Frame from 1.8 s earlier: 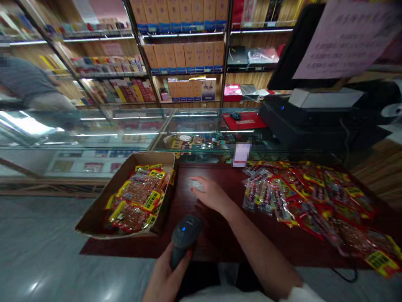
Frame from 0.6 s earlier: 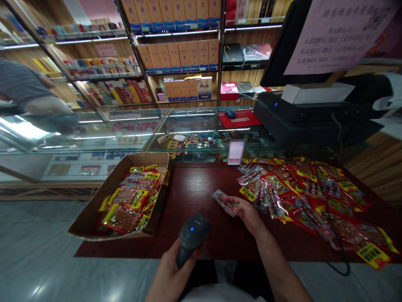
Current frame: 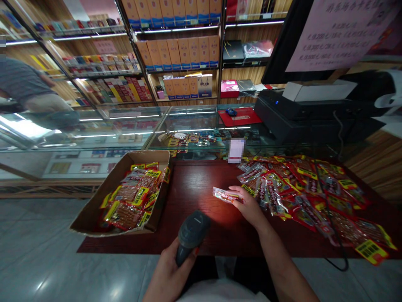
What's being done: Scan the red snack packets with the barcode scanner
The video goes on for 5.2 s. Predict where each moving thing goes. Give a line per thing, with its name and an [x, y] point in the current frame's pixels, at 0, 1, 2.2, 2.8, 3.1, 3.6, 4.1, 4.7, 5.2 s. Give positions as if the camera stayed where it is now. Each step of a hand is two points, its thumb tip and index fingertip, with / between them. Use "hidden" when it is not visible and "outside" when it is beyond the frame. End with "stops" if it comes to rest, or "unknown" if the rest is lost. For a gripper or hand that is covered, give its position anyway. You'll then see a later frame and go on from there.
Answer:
black handheld barcode scanner: [192, 233] [191, 227] [183, 227] [194, 226] [195, 228] [195, 226] [193, 229] [187, 232] [194, 225]
clear-wrapped brown snack packet: [226, 195] [216, 200] [121, 213] stops
clear and red snack stick packet: hidden hidden [261, 192] [260, 198] [232, 196] [230, 197] [229, 195] [224, 195] [228, 195]
left hand: [194, 251]/[196, 249] [193, 242]/[195, 243] [188, 240]/[187, 244] [199, 241]/[199, 241] [198, 244]/[199, 244] [201, 242]/[199, 239] [198, 246]/[195, 252] [190, 249]/[191, 252] [195, 242]/[197, 240]
right hand: [233, 201]/[229, 189] [225, 206]/[220, 192] [218, 185]/[215, 177] [255, 190]/[261, 186] [238, 191]/[236, 188] [237, 198]/[238, 194] stops

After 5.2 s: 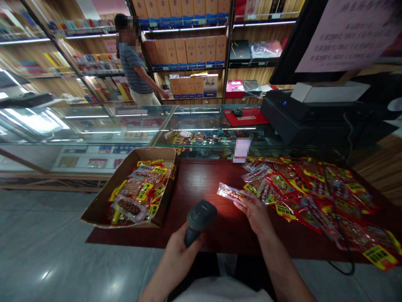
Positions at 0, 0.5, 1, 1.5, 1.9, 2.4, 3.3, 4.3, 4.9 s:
black handheld barcode scanner: [199, 221] [197, 223] [196, 225] [184, 233] [202, 231] [202, 225] [190, 224] [185, 225] [197, 219]
clear and red snack stick packet: [233, 194] [234, 192] [218, 183] [146, 196] [146, 196] [146, 196] [146, 196] [146, 196] hidden
clear and red snack stick packet: [266, 191] [266, 191] [266, 191] [266, 191] [265, 191] [249, 191] [231, 187] hidden [140, 199]
clear and red snack stick packet: [256, 173] [256, 173] [256, 173] [256, 173] [256, 173] [256, 173] [256, 173] [256, 173] [239, 182]
left hand: [200, 237]/[202, 236] [199, 244]/[199, 246] [200, 243]/[201, 240] [187, 251]/[189, 247] [204, 249]/[205, 247] [205, 241]/[207, 238] [197, 239]/[194, 244] [196, 237]/[191, 240] [206, 232]/[202, 236]
right hand: [241, 196]/[242, 193] [240, 195]/[242, 192] [226, 185]/[228, 181] [211, 183]/[210, 175] [261, 197]/[274, 189] [253, 197]/[251, 191] [236, 191]/[237, 191] [175, 180]/[176, 171] [225, 201]/[229, 191]

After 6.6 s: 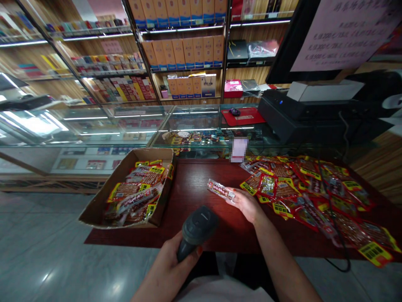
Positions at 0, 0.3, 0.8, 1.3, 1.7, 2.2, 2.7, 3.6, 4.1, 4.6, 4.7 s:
black handheld barcode scanner: [197, 229] [195, 226] [192, 221] [184, 225] [194, 221] [194, 220] [197, 222] [197, 227] [183, 226] [194, 221] [196, 220]
clear and red snack stick packet: [223, 192] [215, 191] [208, 194] [133, 200] stops
small red-bordered snack packet: [268, 185] [268, 185] [268, 185] [268, 185] [263, 189] [230, 201] [227, 199] [225, 188] [148, 180] stops
red snack packet with yellow ends: [252, 182] [252, 182] [252, 182] [252, 182] [252, 182] [252, 182] [252, 182] [252, 182] [252, 182] [244, 186] [230, 192]
left hand: [199, 249]/[200, 251] [197, 245]/[198, 246] [196, 237]/[197, 234] [192, 238]/[189, 242] [200, 233]/[199, 233] [199, 235]/[199, 234] [201, 239]/[202, 237] [197, 248]/[200, 247] [187, 239]/[188, 240] [199, 235]/[199, 235] [202, 236]/[200, 235]
right hand: [233, 190]/[227, 188] [225, 190]/[221, 189] [218, 190]/[214, 190] [187, 178]/[185, 170] [253, 194]/[258, 184] [232, 207]/[237, 188] [226, 203]/[228, 183] [230, 186]/[234, 177] [172, 169]/[175, 157] [244, 189]/[246, 181] [232, 199]/[232, 189]

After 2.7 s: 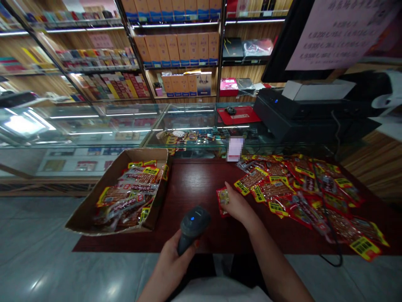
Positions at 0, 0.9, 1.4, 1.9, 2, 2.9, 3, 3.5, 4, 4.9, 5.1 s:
black handheld barcode scanner: [193, 226] [193, 231] [178, 229] [191, 224] [192, 223] [189, 226] [190, 227] [193, 230] [177, 227] [193, 226] [191, 228]
small red-bordered snack packet: [224, 200] [221, 189] [140, 184] stops
red snack packet with yellow ends: [251, 180] [251, 180] [251, 180] [241, 186] [227, 193] [217, 193] [217, 192] [217, 193] [168, 167] [141, 168] [141, 168]
red snack packet with yellow ends: [269, 190] [269, 190] [269, 190] [269, 190] [269, 190] [269, 190] [269, 190] [269, 190] [269, 190] [231, 190] [217, 202]
left hand: [198, 243]/[198, 241] [193, 252]/[196, 251] [183, 243]/[184, 244] [195, 239]/[195, 238] [198, 240]/[197, 238] [193, 243]/[194, 243] [193, 243]/[194, 245] [195, 249]/[198, 249] [181, 243]/[182, 242] [198, 243]/[197, 242] [195, 245]/[195, 246]
right hand: [223, 204]/[224, 184] [227, 187]/[230, 177] [166, 171]/[170, 158] [241, 189]/[243, 181] [228, 199]/[229, 189] [229, 201]/[226, 190] [230, 199]/[225, 188] [231, 200]/[224, 190] [180, 178]/[180, 166] [235, 201]/[234, 187] [224, 205]/[222, 190]

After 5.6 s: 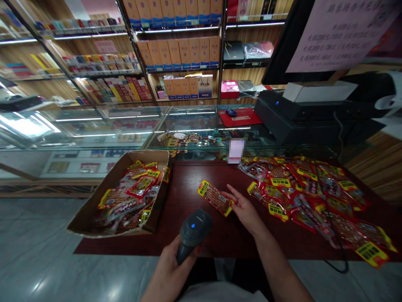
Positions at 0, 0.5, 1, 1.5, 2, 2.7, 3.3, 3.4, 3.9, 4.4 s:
black handheld barcode scanner: [193, 232] [193, 231] [177, 232] [194, 227] [188, 227] [187, 233] [188, 234] [185, 233] [176, 233] [185, 230]
red snack packet with yellow ends: [215, 198] [215, 196] [153, 168] [148, 170] [148, 170] [148, 170] [148, 170] [148, 170] hidden hidden
red snack packet with yellow ends: [259, 193] [259, 193] [259, 193] [258, 197] [256, 199] [224, 200] [222, 194] [220, 193] [144, 171] [144, 171]
left hand: [197, 250]/[198, 250] [197, 250]/[198, 251] [186, 246]/[185, 246] [197, 244]/[198, 245] [192, 241]/[193, 242] [190, 248]/[193, 245] [190, 254]/[191, 255] [188, 249]/[190, 251] [181, 247]/[182, 248] [191, 245]/[190, 247]
right hand: [227, 203]/[226, 184] [227, 203]/[226, 185] [166, 176]/[172, 154] [230, 202]/[236, 194] [241, 205]/[244, 196] [228, 206]/[227, 199] [230, 200]/[226, 193] [229, 199]/[225, 192] [177, 174]/[176, 162] [240, 173]/[245, 166]

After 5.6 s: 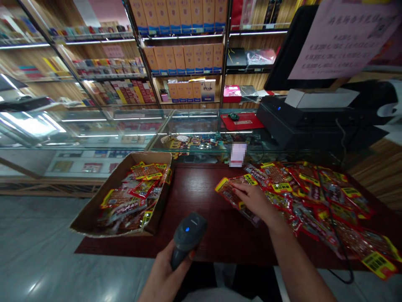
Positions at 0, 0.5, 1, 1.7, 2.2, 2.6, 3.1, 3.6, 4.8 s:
red snack packet with yellow ends: [231, 194] [216, 198] [212, 199] [195, 188] [151, 191] stops
red snack packet with yellow ends: [244, 180] [244, 180] [244, 180] [244, 180] [234, 185] [234, 183] [217, 208] [218, 204] hidden
left hand: [192, 253]/[194, 252] [189, 257]/[192, 258] [186, 255]/[189, 251] [185, 249]/[187, 247] [185, 251]/[187, 252] [193, 255]/[194, 254] [189, 248]/[190, 247] [191, 255]/[194, 242] [185, 250]/[187, 252]
right hand: [236, 190]/[229, 184] [219, 193]/[213, 190] [216, 194]/[209, 192] [194, 182]/[188, 179] [242, 187]/[234, 175] [238, 187]/[235, 178] [216, 221]/[212, 209] [227, 209]/[222, 198] [221, 185]/[224, 175]

